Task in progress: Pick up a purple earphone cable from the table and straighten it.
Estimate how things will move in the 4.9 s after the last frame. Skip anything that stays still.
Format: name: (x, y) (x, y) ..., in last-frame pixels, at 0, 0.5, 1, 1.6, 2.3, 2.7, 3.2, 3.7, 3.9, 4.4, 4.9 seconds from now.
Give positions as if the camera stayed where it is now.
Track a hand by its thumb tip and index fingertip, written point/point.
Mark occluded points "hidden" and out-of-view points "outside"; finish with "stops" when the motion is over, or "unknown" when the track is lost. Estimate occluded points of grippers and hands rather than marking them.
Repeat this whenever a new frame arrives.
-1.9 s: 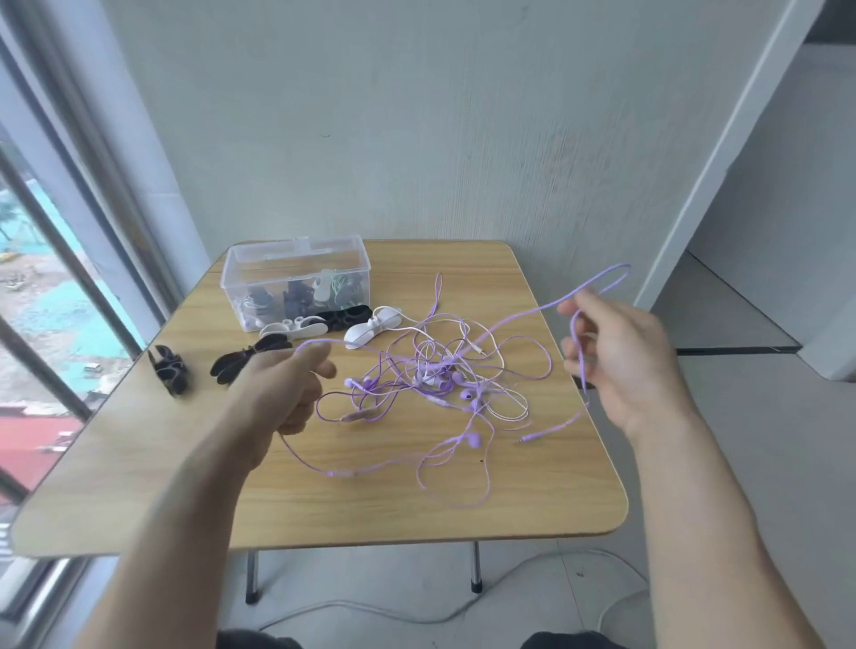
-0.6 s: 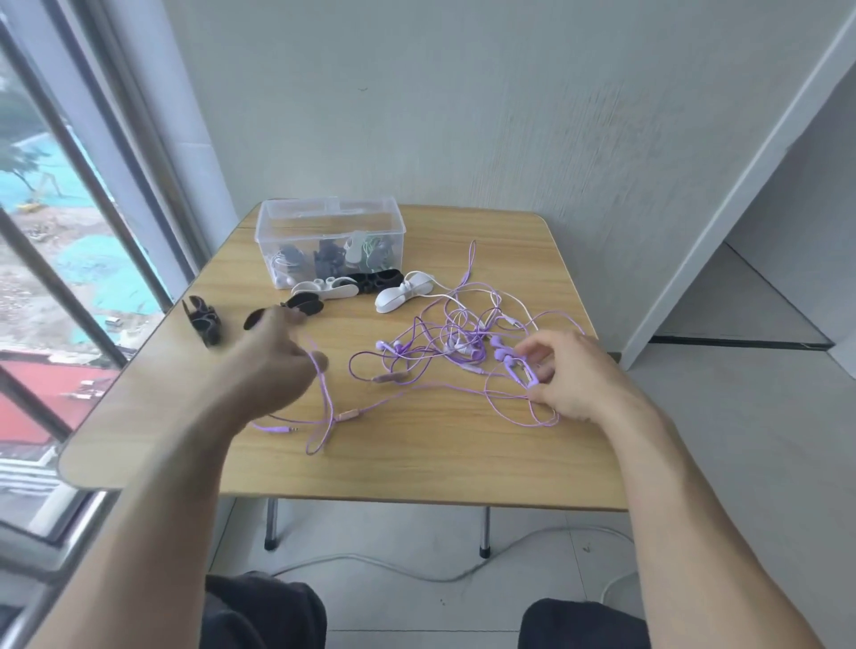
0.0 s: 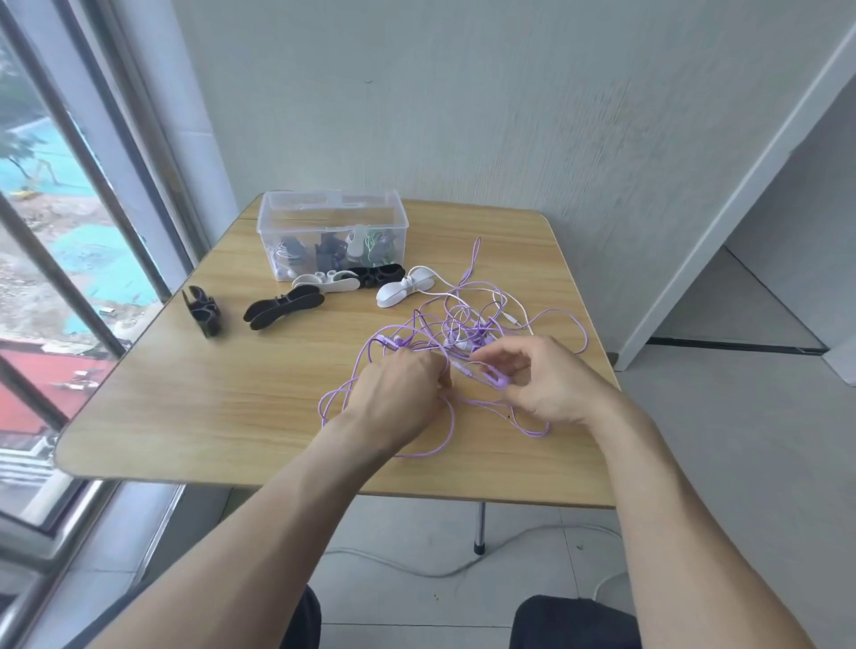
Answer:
purple earphone cable: (415, 401) (371, 385) (314, 350) (349, 366) (373, 374) (361, 375) (380, 387) (398, 351) (430, 336) (455, 372) (502, 367)
tangled purple earphones: (461, 341) (458, 342) (438, 336) (427, 338) (453, 333) (459, 342) (441, 326) stops
left hand: (434, 383)/(447, 375) (356, 347)/(344, 372) (298, 257)/(300, 284) (346, 298)/(349, 320) (390, 323)/(378, 346) (330, 332)/(331, 305) (373, 310)/(388, 325) (355, 315)/(372, 317) (372, 333)/(372, 336) (443, 356)/(458, 333) (357, 301)/(339, 347)
right hand: (509, 386)/(469, 361) (489, 348)/(484, 377) (524, 347)/(500, 330) (456, 300)/(473, 343) (531, 289)/(525, 303) (592, 345)/(611, 362) (384, 390)/(390, 328) (434, 304)/(415, 324) (550, 243)/(518, 289) (466, 266)/(426, 320) (601, 301)/(552, 265)

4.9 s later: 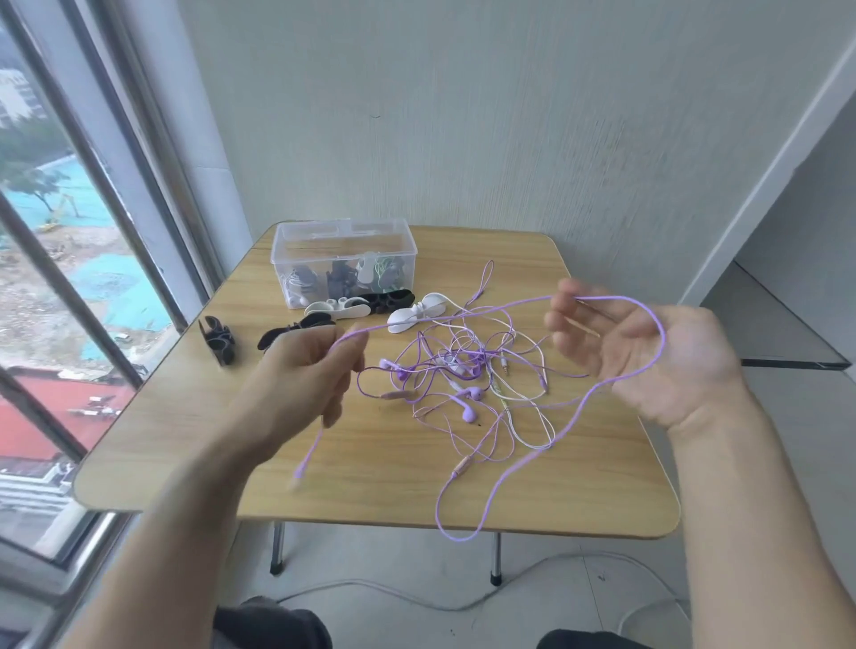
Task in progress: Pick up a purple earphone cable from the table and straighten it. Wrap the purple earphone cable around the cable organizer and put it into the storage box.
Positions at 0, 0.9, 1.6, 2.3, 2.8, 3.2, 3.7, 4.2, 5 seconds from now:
purple earphone cable: (515, 395) (467, 424) (465, 420) (483, 424) (489, 433) (469, 434) (449, 425) (446, 410) (474, 426)
left hand: (369, 331)/(352, 377) (419, 354)/(421, 393) (422, 343)/(441, 330) (437, 382)/(466, 368) (454, 408)/(469, 421) (432, 370)/(437, 389) (419, 366)/(433, 351) (434, 352)/(456, 370) (465, 403)/(477, 424)
right hand: (612, 326)/(561, 292) (428, 356)/(437, 368) (434, 358)/(434, 382) (457, 405)/(471, 427) (464, 396)/(485, 395) (470, 376)/(468, 396) (423, 424)/(434, 445) (439, 426)/(435, 443) (470, 371)/(471, 390)

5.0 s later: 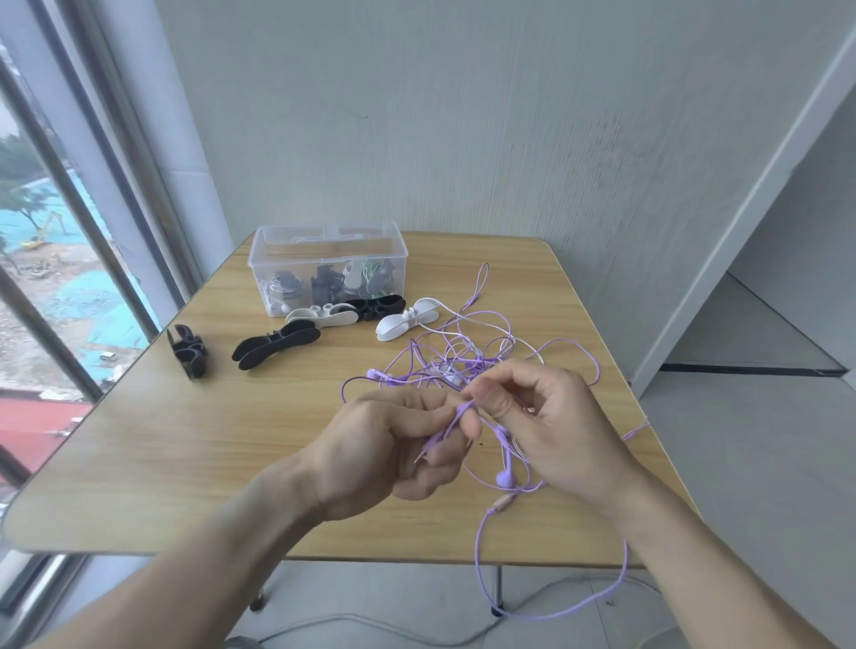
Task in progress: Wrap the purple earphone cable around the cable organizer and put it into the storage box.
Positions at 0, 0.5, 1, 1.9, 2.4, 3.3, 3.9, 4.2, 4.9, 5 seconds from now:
purple earphone cable: (475, 442) (474, 434) (427, 384) (450, 385) (448, 395) (420, 401) (436, 397) (415, 381) (463, 403) (457, 415)
left hand: (464, 415)/(479, 440) (462, 396)/(468, 414) (430, 372)/(447, 351) (413, 350)/(410, 373) (449, 388)/(460, 413) (373, 341)/(362, 378) (417, 365)/(375, 401) (380, 332)/(392, 356) (451, 412)/(458, 444) (451, 416)/(449, 450)
right hand: (469, 378)/(470, 400) (469, 363)/(461, 402) (410, 440)/(417, 463) (462, 390)/(458, 424) (424, 440)/(452, 483) (505, 414)/(491, 402) (473, 373)/(465, 404) (450, 407)/(453, 445) (453, 399)/(467, 417) (467, 398)/(481, 392)

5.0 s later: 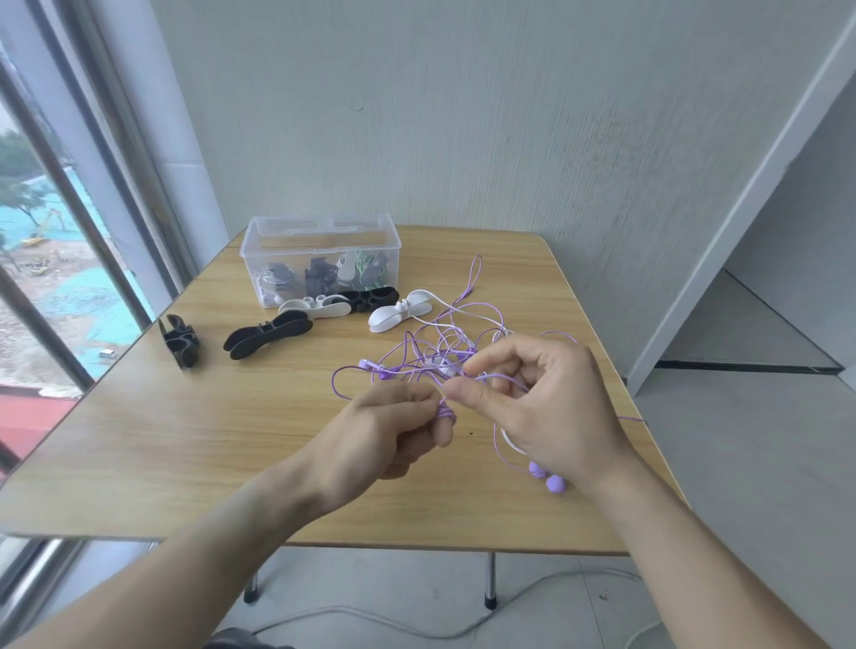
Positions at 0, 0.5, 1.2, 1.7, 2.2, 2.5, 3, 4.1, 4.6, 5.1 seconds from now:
purple earphone cable: (444, 401) (378, 365) (425, 403) (399, 373) (421, 399) (381, 371) (405, 364) (416, 385) (417, 388) (423, 381)
left hand: (438, 402)/(436, 436) (333, 322)/(370, 321) (418, 367)/(407, 408) (392, 337)/(419, 351) (411, 375)/(401, 401) (373, 325)/(389, 344) (426, 377)/(414, 385) (414, 387)/(397, 406) (425, 381)/(405, 408) (430, 383)/(427, 407)
right hand: (454, 384)/(469, 379) (451, 395)/(455, 420) (453, 377)/(457, 403) (398, 426)/(420, 461) (457, 354)/(469, 397) (425, 404)/(427, 440) (432, 399)/(447, 439) (470, 410)/(472, 408) (482, 373)/(480, 387) (467, 393)/(466, 411)

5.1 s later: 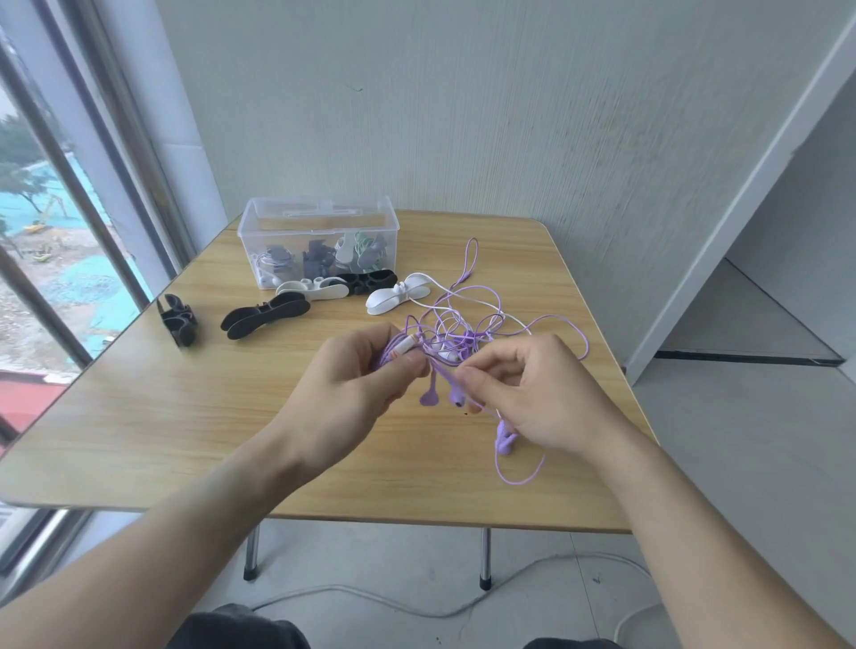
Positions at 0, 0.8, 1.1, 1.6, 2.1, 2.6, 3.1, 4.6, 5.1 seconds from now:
purple earphone cable: (417, 359) (385, 347) (408, 365) (397, 360) (379, 356) (388, 356) (394, 358) (434, 351) (418, 357)
black cable organizer: (265, 314) (265, 314) (265, 314) (265, 314) (265, 314) (265, 314) (275, 305) (385, 382) (387, 385)
left hand: (423, 359)/(421, 384) (375, 331)/(369, 342) (417, 335)/(416, 373) (388, 316)/(409, 366) (376, 332)/(373, 363) (372, 351)/(371, 354) (276, 323)/(279, 279) (404, 325)/(413, 368) (392, 326)/(410, 368)
right hand: (461, 371)/(460, 389) (473, 367)/(466, 369) (423, 368)/(417, 350) (424, 345)/(399, 368) (394, 353)/(371, 354) (384, 353)/(385, 365) (413, 331)/(404, 353) (447, 328)/(427, 347) (437, 347)/(429, 361)

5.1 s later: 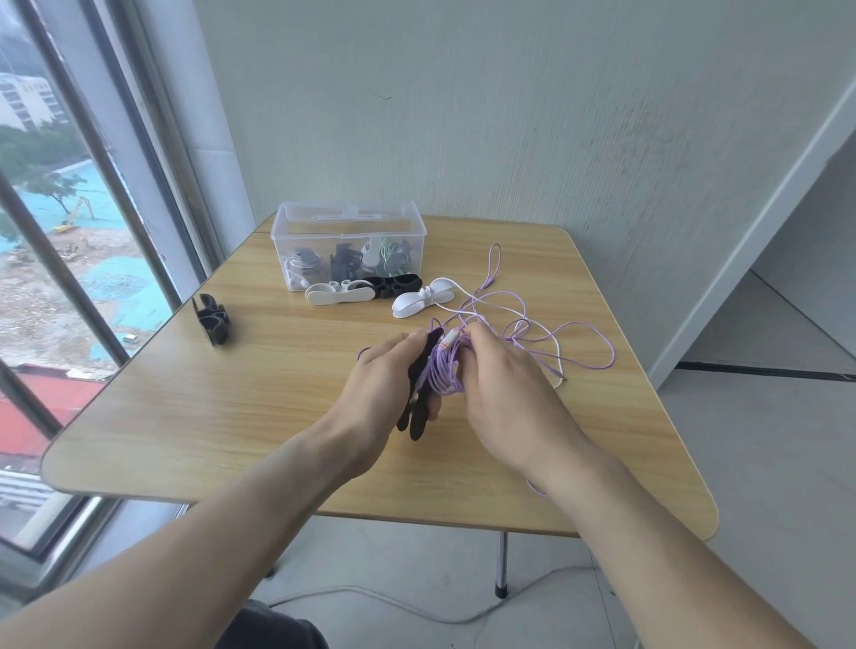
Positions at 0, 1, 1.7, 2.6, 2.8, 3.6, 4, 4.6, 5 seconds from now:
purple earphone cable: (448, 361) (453, 358) (446, 363) (454, 362) (451, 362) (450, 370) (455, 365) (485, 343) (463, 352)
black cable organizer: (420, 388) (433, 357) (437, 351) (442, 363) (447, 364) (451, 343) (467, 349) (471, 344) (439, 361)
left hand: (423, 330)/(440, 372) (450, 334)/(456, 340) (444, 356)/(435, 376) (456, 339)/(467, 341) (452, 327)/(474, 326) (461, 345)/(473, 322) (478, 353)/(478, 334) (464, 351)/(446, 341) (435, 349)/(447, 342)
right hand: (467, 351)/(459, 365) (467, 333)/(434, 352) (457, 336)/(431, 351) (458, 338)/(437, 358) (453, 344)/(435, 355) (451, 352)/(435, 385) (453, 381)/(437, 360) (496, 338)/(481, 327) (469, 354)/(451, 343)

